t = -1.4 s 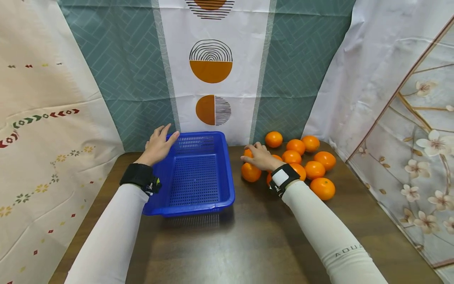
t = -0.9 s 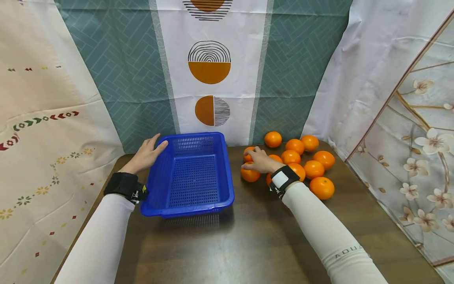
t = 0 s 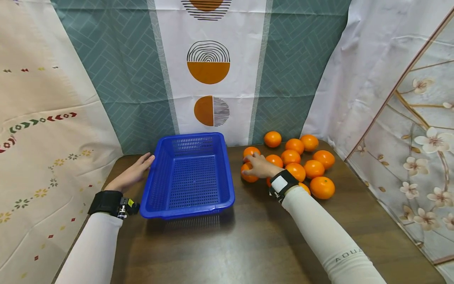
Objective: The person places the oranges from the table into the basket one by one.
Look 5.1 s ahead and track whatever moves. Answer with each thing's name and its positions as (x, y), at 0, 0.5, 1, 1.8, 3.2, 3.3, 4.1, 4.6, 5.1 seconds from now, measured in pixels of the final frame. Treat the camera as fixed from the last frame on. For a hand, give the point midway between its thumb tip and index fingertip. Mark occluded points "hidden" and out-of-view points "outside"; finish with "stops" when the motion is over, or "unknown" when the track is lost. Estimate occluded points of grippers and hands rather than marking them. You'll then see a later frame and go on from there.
orange: (249, 173) (248, 172) (246, 171) (246, 171) (220, 138) (214, 137) (187, 144) (183, 147) (180, 153)
left hand: (149, 155) (154, 164) stops
right hand: (241, 167) (242, 170) (241, 170) (240, 170) (214, 138) (208, 136) (182, 142) (177, 147) (174, 151)

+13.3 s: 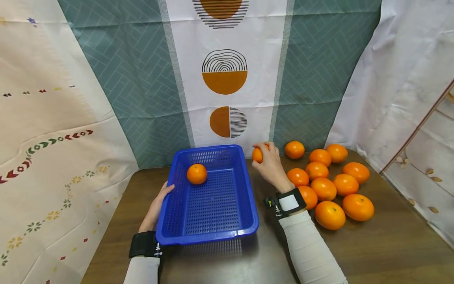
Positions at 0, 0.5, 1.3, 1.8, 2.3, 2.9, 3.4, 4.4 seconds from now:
orange: (259, 155) (252, 146) (214, 150) (200, 171) (193, 177) (193, 188) stops
right hand: (252, 154) (245, 147) (206, 148) (191, 170) (184, 180) (185, 190) stops

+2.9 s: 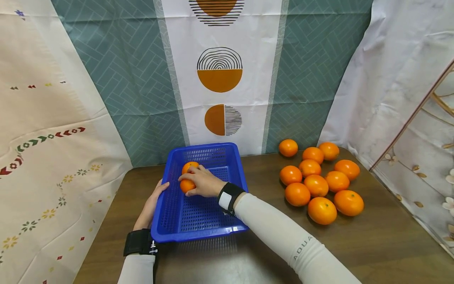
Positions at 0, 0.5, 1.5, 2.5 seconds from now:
right hand: (180, 188) (182, 190) (182, 188) (180, 169)

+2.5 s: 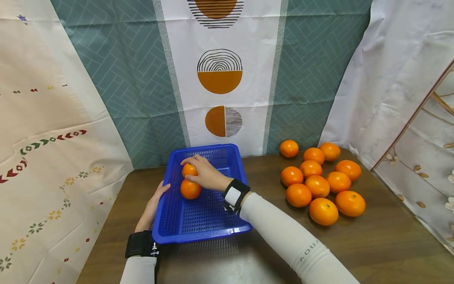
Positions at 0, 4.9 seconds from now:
right hand: (181, 171) (289, 191)

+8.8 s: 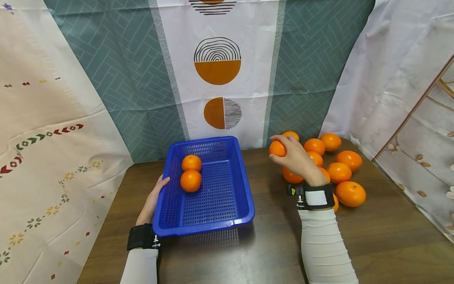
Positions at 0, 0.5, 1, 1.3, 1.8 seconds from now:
orange: (278, 150) (269, 147) (252, 138) (232, 131) (208, 141)
right hand: (270, 147) (260, 144) (242, 136) (222, 129) (199, 137)

